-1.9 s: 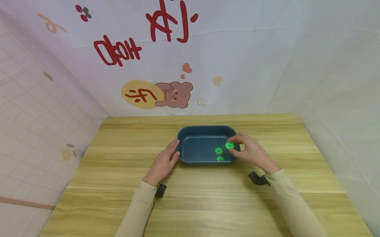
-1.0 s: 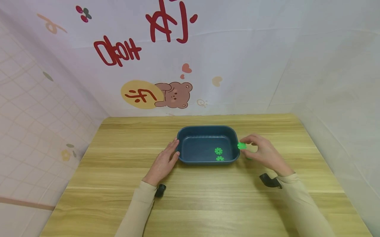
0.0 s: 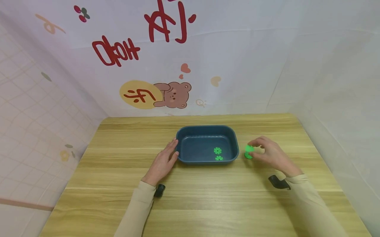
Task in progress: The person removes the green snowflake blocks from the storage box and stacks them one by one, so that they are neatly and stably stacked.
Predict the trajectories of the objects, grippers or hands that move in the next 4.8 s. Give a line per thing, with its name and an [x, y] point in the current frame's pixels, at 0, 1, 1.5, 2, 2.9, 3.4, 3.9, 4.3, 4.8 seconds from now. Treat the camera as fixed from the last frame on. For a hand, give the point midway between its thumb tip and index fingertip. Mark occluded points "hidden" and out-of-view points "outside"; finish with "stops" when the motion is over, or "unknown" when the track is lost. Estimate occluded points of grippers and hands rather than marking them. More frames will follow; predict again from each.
right hand: [250, 151] [252, 153] [250, 155] [250, 156] [250, 156] [250, 151] [243, 146] [232, 148] [219, 149]

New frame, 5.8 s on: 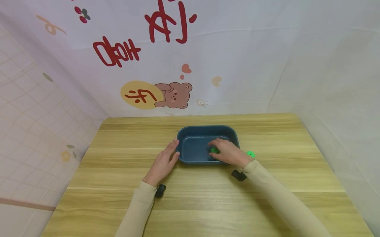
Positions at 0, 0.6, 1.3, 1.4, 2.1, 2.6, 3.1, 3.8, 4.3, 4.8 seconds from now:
green snowflake block: [214, 150] [210, 152] [210, 151] [210, 151] [210, 152] [209, 151] [209, 151] [211, 150] [215, 148] [221, 146]
right hand: [209, 151] [209, 150] [210, 152] [210, 152] [210, 154] [209, 153] [208, 153] [211, 152] [215, 151] [221, 149]

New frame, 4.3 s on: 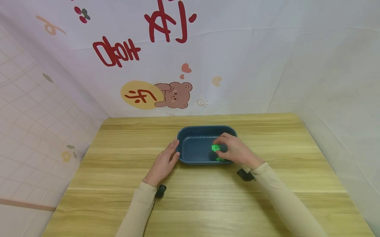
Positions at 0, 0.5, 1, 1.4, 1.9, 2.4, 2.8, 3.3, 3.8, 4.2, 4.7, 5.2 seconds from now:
green snowflake block: [216, 147] [222, 145] [228, 145] [233, 144] [240, 144] [246, 146] [250, 147] [252, 150] [253, 152] [251, 154] stops
right hand: [215, 151] [222, 148] [227, 147] [233, 147] [240, 145] [247, 147] [251, 149] [253, 151] [253, 154] stops

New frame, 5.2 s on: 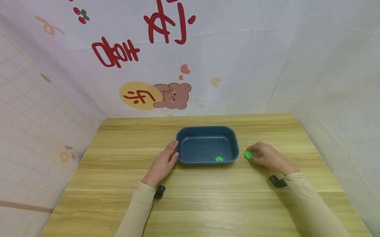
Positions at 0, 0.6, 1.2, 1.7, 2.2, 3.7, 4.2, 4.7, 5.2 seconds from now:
green snowflake block: [219, 159] [219, 159] [219, 159] hidden hidden [210, 155] [210, 155] [210, 153] [209, 150]
right hand: [250, 156] [244, 148] [227, 154] [215, 156] [210, 154] [210, 156] [210, 157] [210, 155] [209, 151]

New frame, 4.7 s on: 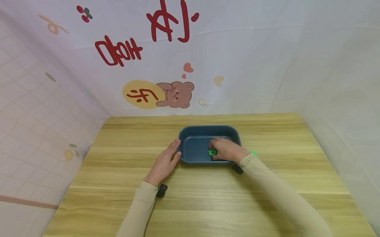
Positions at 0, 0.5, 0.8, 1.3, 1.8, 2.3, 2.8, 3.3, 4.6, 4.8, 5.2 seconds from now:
green snowflake block: [213, 152] [212, 149] [213, 148] [216, 147] [221, 147] [227, 146] [234, 146] [241, 147] [253, 150] stops
right hand: [213, 154] [212, 151] [212, 150] [216, 151] [221, 150] [228, 148] [234, 148] [242, 149] [254, 152] stops

